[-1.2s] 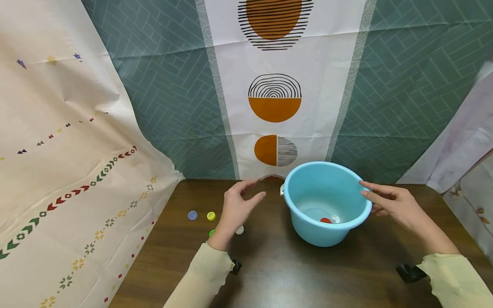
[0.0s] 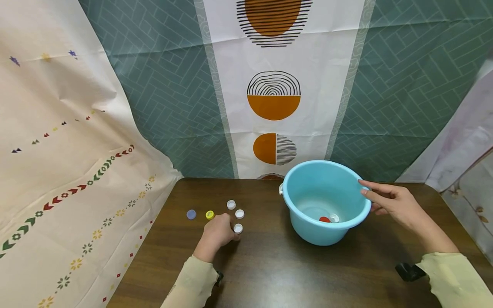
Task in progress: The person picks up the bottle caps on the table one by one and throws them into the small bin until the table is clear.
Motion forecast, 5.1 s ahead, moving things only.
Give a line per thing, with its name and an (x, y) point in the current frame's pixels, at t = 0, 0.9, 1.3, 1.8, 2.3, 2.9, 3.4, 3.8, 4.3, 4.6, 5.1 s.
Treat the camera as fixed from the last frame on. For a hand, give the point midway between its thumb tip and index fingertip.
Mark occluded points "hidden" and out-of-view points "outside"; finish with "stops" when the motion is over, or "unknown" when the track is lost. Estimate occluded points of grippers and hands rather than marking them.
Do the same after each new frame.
white bottle cap: (238, 228) (239, 228) (240, 222) (244, 209) (248, 198) (260, 180) (276, 174) (286, 172) (297, 173) (303, 172) (312, 172)
left hand: (234, 235) (237, 233) (237, 226) (242, 211) (247, 200) (259, 183) (276, 176) (285, 173) (295, 174) (302, 172) (311, 173)

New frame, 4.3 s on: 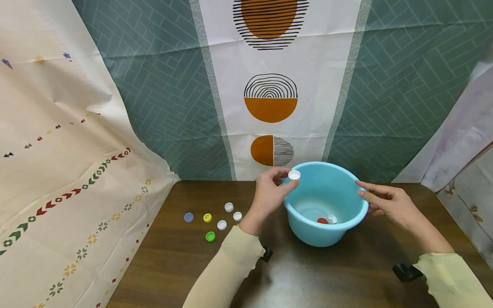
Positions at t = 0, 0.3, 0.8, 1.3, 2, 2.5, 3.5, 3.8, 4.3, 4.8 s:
white bottle cap: (294, 175) (301, 174) (309, 174) (307, 190) (305, 213) stops
left hand: (293, 176) (300, 174) (309, 175) (310, 173) (304, 176) (287, 178) (236, 201) (234, 210) (233, 220) (235, 222)

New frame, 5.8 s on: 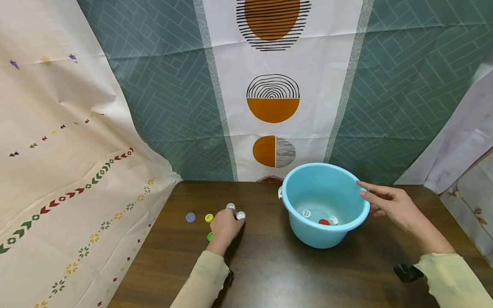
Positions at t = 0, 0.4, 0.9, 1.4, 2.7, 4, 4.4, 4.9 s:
white bottle cap: (241, 215) (240, 207) (246, 201) (248, 194) (266, 177) (296, 172) (307, 172) (313, 173)
left hand: (238, 220) (238, 210) (244, 203) (247, 197) (264, 181) (295, 174) (305, 175) (312, 175)

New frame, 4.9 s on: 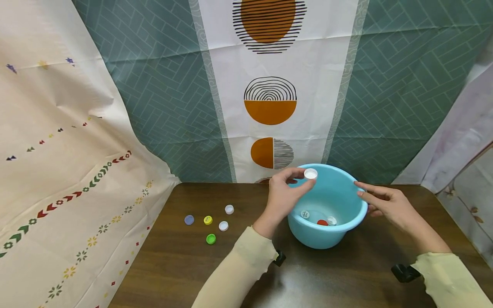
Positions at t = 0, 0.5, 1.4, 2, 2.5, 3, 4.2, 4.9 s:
white bottle cap: (310, 174) (308, 215) stops
white bottle cap: (223, 226) (223, 226) (223, 226) (223, 226) (223, 226) (223, 226) (227, 224) (234, 214)
left hand: (310, 176) (310, 174) (290, 179) (249, 187) (225, 206) (226, 224) (224, 228) (231, 215)

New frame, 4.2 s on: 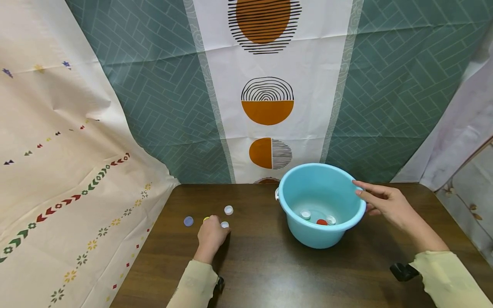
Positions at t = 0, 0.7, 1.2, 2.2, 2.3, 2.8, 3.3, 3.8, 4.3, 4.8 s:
white bottle cap: (225, 225) (232, 214) (242, 202) (259, 186) (260, 186) (270, 182) (278, 181) (289, 178) (300, 177) (306, 177)
left hand: (223, 228) (230, 216) (242, 204) (259, 188) (261, 187) (270, 184) (278, 183) (290, 179) (301, 178) (307, 178)

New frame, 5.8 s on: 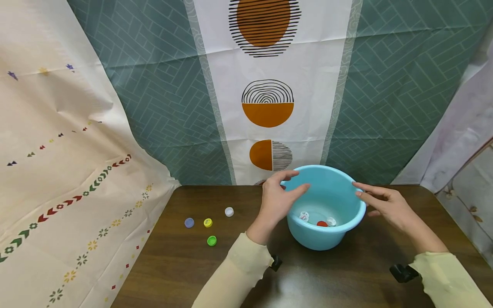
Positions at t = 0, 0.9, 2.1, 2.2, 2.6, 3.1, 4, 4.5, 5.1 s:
green bottle cap: (212, 240) (212, 240) hidden hidden hidden hidden hidden (219, 231) (224, 216)
left hand: (302, 178) (254, 192) (218, 226) (218, 228) (219, 232) (219, 236) (210, 240) (212, 234) (224, 216)

